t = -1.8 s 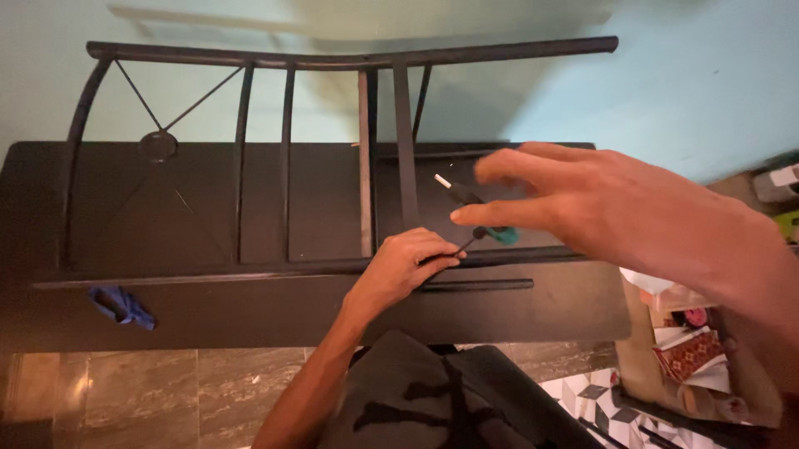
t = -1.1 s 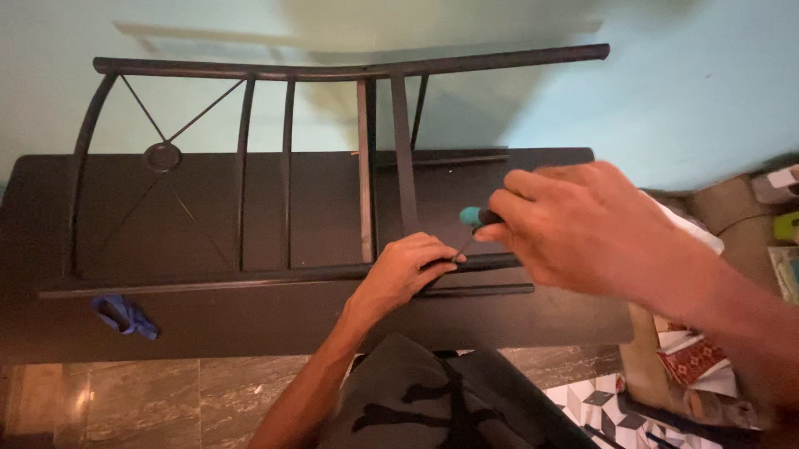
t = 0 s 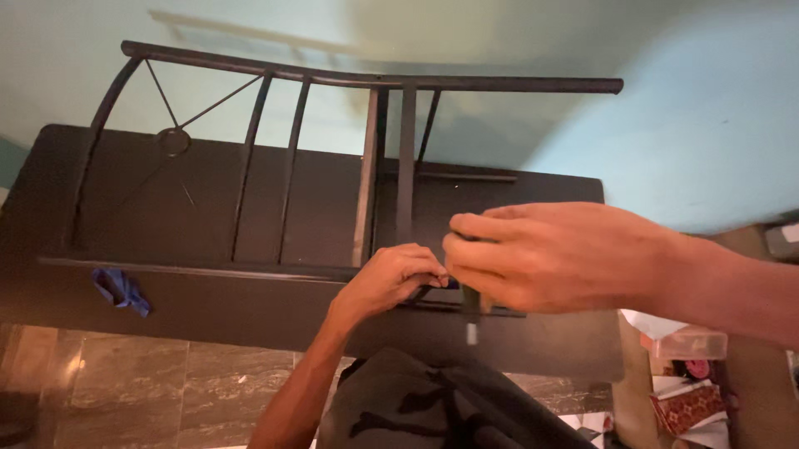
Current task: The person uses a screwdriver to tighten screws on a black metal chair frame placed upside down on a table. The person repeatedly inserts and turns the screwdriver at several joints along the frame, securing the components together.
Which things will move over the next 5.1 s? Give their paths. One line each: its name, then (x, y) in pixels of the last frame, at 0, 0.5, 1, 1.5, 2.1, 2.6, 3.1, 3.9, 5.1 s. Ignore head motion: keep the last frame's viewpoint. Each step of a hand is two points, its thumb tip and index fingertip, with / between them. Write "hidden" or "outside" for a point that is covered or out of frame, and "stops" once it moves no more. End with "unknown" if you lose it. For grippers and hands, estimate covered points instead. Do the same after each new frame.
teal and black T-handle screwdriver: (469, 297) (459, 228) (440, 241) (472, 254) (471, 245) (453, 262) (447, 238) (457, 284) (451, 233)
right hand: (490, 282)/(470, 255) (454, 253)/(472, 222) (528, 247)/(441, 245) (492, 267)/(485, 233) (456, 265)/(515, 270) (452, 268)/(453, 233) (527, 283)/(433, 256) (490, 270)/(451, 244) (445, 263)/(469, 221)

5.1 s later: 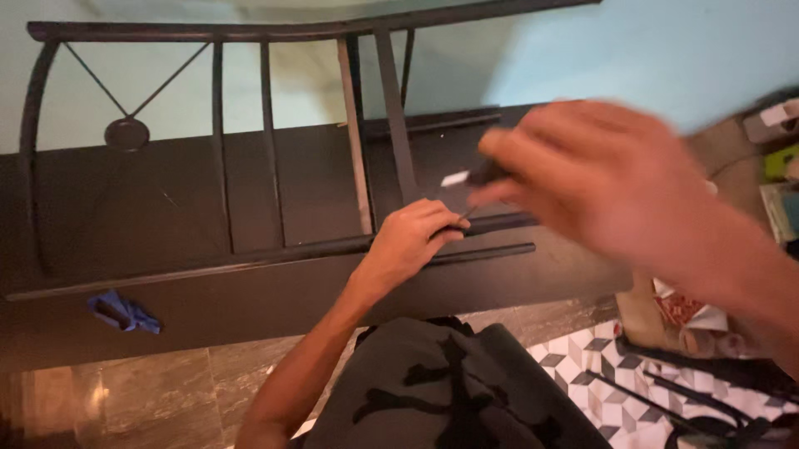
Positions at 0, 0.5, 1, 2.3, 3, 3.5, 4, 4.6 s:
black metal chair frame: (356, 140) (361, 127) (373, 111) (380, 127) (352, 163) stops
teal and black T-handle screwdriver: (487, 172) (780, 269) (520, 224) (764, 168) (444, 238) (418, 241) (410, 243) (387, 261)
left hand: (460, 236)/(464, 222) (465, 225)/(465, 214) (499, 203)/(498, 187) (479, 205)/(475, 187) (371, 273)/(363, 269) (402, 261)/(344, 217) (402, 254)/(355, 213) (409, 252)/(353, 211)
right hand: (486, 206)/(505, 154) (793, 219)/(790, 229) (519, 192)/(519, 193) (731, 120)/(755, 102) (415, 227)/(419, 196) (389, 235)/(396, 207) (385, 243)/(379, 219) (394, 261)/(364, 240)

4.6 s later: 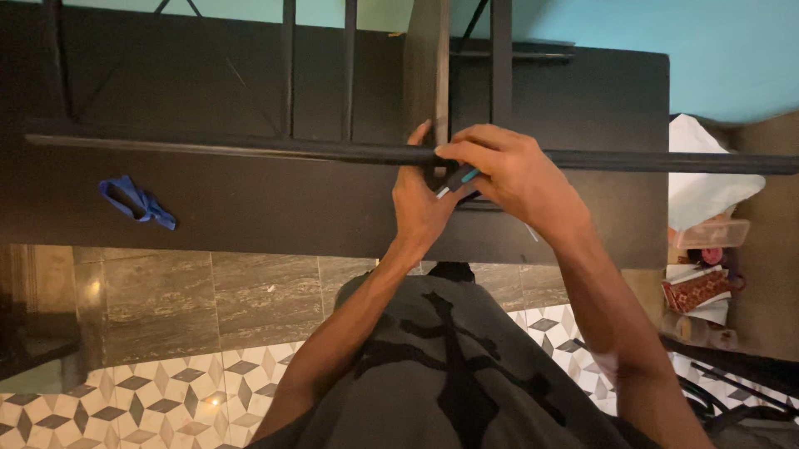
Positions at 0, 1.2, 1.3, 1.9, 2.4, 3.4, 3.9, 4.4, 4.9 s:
teal and black T-handle screwdriver: (464, 176) (469, 162) (477, 163) (459, 175) (474, 163) (491, 170) (482, 175) (483, 179) (487, 185)
small dark screw: (542, 138) (542, 138) (542, 138) (542, 138) (542, 138) (542, 138) (454, 139) hidden hidden
left hand: (473, 180)/(424, 126) (466, 170)/(435, 113) (466, 173)/(435, 110) (470, 171)/(435, 110) (469, 173)/(437, 107) (472, 174)/(435, 108) stops
right hand: (469, 179)/(447, 147) (470, 159)/(452, 144) (469, 158)/(457, 145) (469, 164)/(451, 154) (481, 156)/(460, 145) (493, 167)/(473, 127) (492, 166)/(463, 134) (501, 168)/(467, 143) (504, 170)/(465, 149)

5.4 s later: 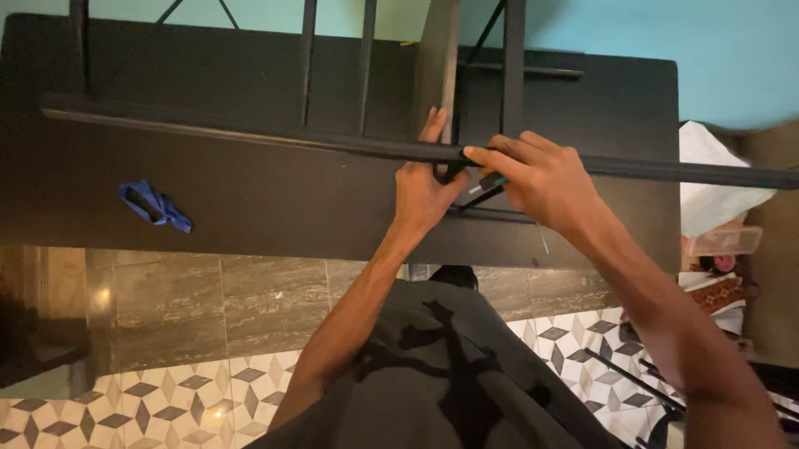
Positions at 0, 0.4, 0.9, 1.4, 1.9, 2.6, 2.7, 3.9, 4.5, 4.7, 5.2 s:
black metal chair frame: (444, 72) (442, 73) (442, 71) (445, 70) (445, 71) (438, 74) (440, 74) (431, 70) (420, 79) (433, 75) (434, 73)
teal and black T-handle screwdriver: (492, 182) (490, 185) (491, 185) (490, 185) (494, 181) (628, 78) (597, 66) (466, 120) (449, 55) (470, 45) (457, 70)
left hand: (463, 173)/(438, 110) (461, 173)/(437, 109) (463, 176)/(437, 111) (467, 177)/(439, 112) (467, 175)/(431, 119) (466, 176)/(442, 131) (465, 174)/(444, 132) (465, 171)/(446, 139) (464, 170)/(443, 139) (466, 170)/(448, 141) (465, 172)/(449, 145)
right hand: (511, 173)/(472, 150) (512, 173)/(471, 150) (504, 172)/(470, 152) (505, 169)/(468, 151) (500, 172)/(468, 148) (581, 26)/(582, 38) (568, 5)/(580, 21) (452, 79)/(462, 60) (469, 78)/(412, 13) (496, 63)/(414, 8) (579, 97)/(449, 58)

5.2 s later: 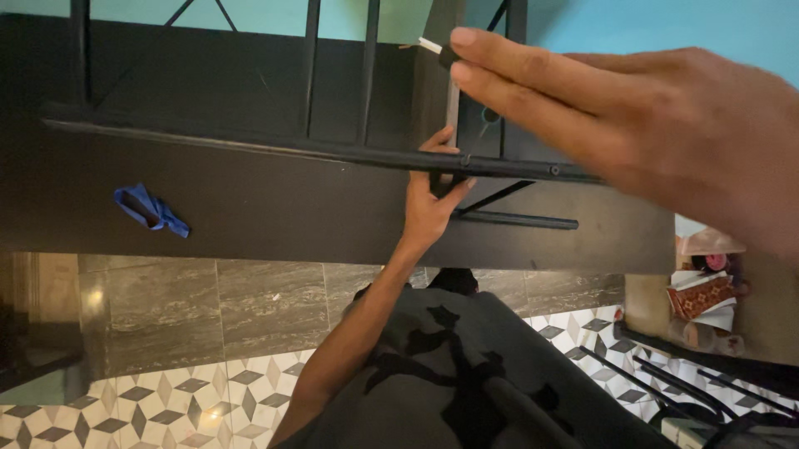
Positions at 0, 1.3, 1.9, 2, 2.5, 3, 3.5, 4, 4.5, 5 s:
teal and black T-handle screwdriver: (481, 87) (516, 110) (523, 48) (522, 64) (539, 85) (515, 86) (537, 101) (529, 69) (545, 90) (537, 79)
left hand: (472, 180)/(457, 153) (471, 179)/(452, 147) (470, 176)/(451, 144) (470, 177)/(451, 145) (470, 176)/(452, 146) (467, 174)/(446, 141) (442, 168)/(424, 141) stops
right hand: (602, 116)/(476, 76) (551, 138)/(548, 90) (546, 111)/(499, 56) (565, 125)/(502, 65) (552, 119)/(581, 79) (508, 91)/(530, 46) (609, 101)/(541, 45) (535, 97)/(532, 39) (556, 127)/(542, 63) (525, 110)/(603, 95)

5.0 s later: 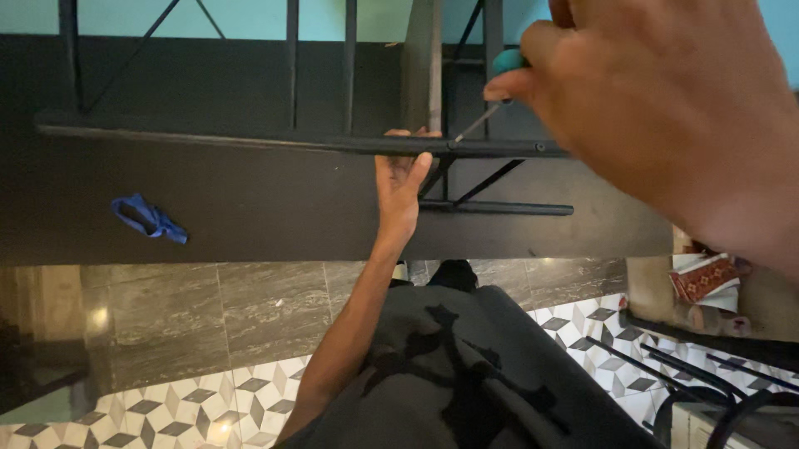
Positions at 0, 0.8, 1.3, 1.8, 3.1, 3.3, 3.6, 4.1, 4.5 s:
black metal chair frame: (429, 72) (430, 70) (440, 48) stops
teal and black T-handle screwdriver: (512, 65) (518, 108) (483, 92) (511, 104) (494, 95) (487, 98) (470, 102) (513, 129) (464, 92)
left hand: (426, 159)/(410, 134) (429, 183)/(418, 164) (483, 156)/(479, 124) (485, 134)/(503, 130) (479, 130)/(500, 125) (468, 131)/(482, 146) (467, 131)/(489, 136) (473, 143)/(483, 143) (475, 143)/(485, 141)
right hand: (501, 96)/(577, 76) (604, 109)/(494, 59) (508, 138)/(577, 140) (592, 117)/(504, 73) (529, 116)/(545, 96) (553, 120)/(471, 86) (521, 107)/(515, 80) (571, 125)/(482, 93) (498, 113)/(545, 93)

